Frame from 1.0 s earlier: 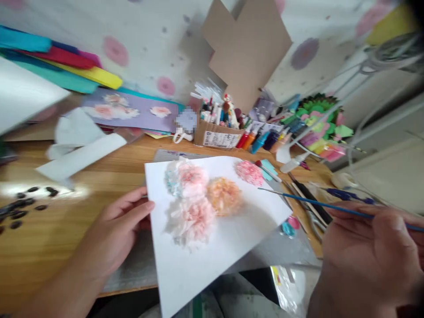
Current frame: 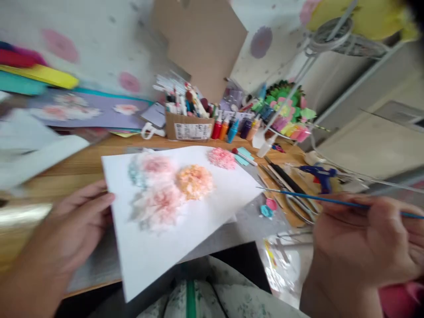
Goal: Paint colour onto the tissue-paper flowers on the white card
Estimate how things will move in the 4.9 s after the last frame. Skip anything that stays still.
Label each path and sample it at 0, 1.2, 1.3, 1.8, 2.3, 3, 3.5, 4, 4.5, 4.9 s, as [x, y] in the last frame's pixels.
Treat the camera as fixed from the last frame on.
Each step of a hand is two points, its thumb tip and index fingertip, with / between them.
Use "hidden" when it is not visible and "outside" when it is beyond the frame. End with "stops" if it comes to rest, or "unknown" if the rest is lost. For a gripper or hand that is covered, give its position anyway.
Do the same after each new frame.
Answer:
thin blue paintbrush: [344, 202] [203, 176] [204, 177] [205, 176] [203, 176] [203, 177] [206, 175] [211, 172] stops
left hand: [129, 195]/[124, 182] [122, 194]/[128, 184] [121, 193]/[126, 184] [120, 193]/[124, 183] [122, 193]/[126, 183] stops
right hand: [371, 202]/[366, 210] [198, 179]/[202, 174] [206, 178]/[205, 174] [208, 178]/[208, 173] [210, 175]/[209, 170] [206, 177]/[205, 175] [205, 179]/[204, 175] [213, 174]/[209, 168] stops

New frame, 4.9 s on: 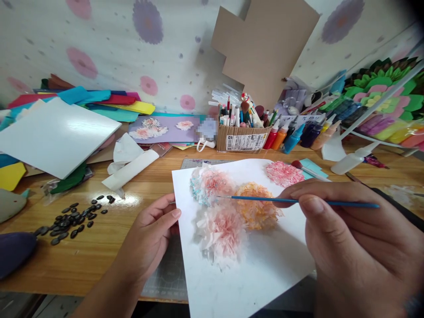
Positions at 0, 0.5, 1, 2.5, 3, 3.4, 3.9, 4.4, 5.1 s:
thin blue paintbrush: [298, 201] [289, 199] [307, 201] outside hidden hidden [363, 210] [320, 204] [306, 202]
white card with tissue-paper flowers: [239, 226] [239, 226] [239, 225] hidden [228, 213] [240, 224] stops
right hand: [296, 204]/[295, 199] [290, 203]/[289, 203] [306, 201]/[300, 198] outside unknown

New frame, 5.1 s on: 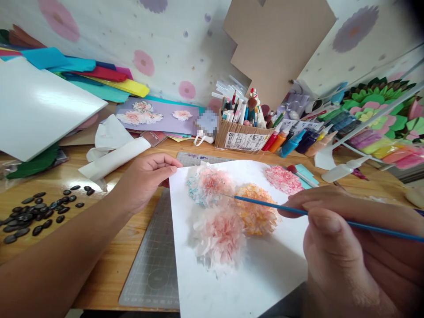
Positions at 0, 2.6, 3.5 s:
thin blue paintbrush: [325, 217] [313, 222] [312, 223]
right hand: [295, 215]/[298, 203] [309, 221]/[307, 222] [295, 220]/[294, 221]

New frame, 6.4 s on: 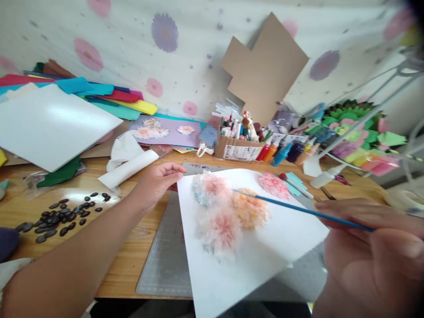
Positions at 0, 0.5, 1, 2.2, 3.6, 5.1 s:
thin blue paintbrush: hidden [419, 291] outside [249, 165] [250, 163] [242, 162]
white card with tissue-paper flowers: [237, 226] [230, 217] [229, 216] [240, 227] stops

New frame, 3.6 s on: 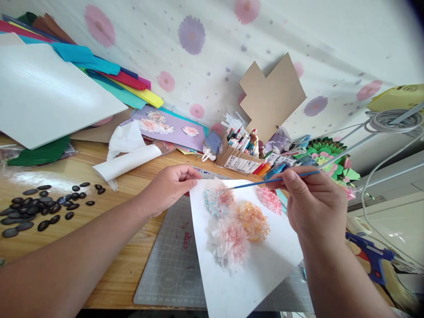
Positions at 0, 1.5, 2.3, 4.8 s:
thin blue paintbrush: [270, 181] [265, 179] [290, 211] hidden
left hand: [202, 183]/[201, 182] [202, 182]/[202, 182] [203, 181]/[198, 179] [169, 172]/[172, 150]
right hand: [284, 171]/[280, 177] [272, 171]/[271, 175] [305, 207]/[298, 209] unknown

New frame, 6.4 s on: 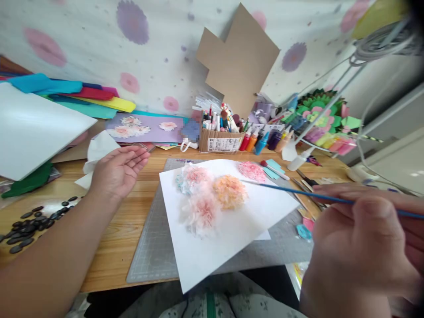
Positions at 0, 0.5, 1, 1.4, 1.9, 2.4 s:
thin blue paintbrush: [333, 199] [357, 239] outside [263, 178] [257, 180] [258, 181]
right hand: [364, 197]/[353, 203] [372, 235]/[376, 230] outside [276, 171]/[272, 176] [261, 176]/[259, 178] [261, 175]/[261, 178]

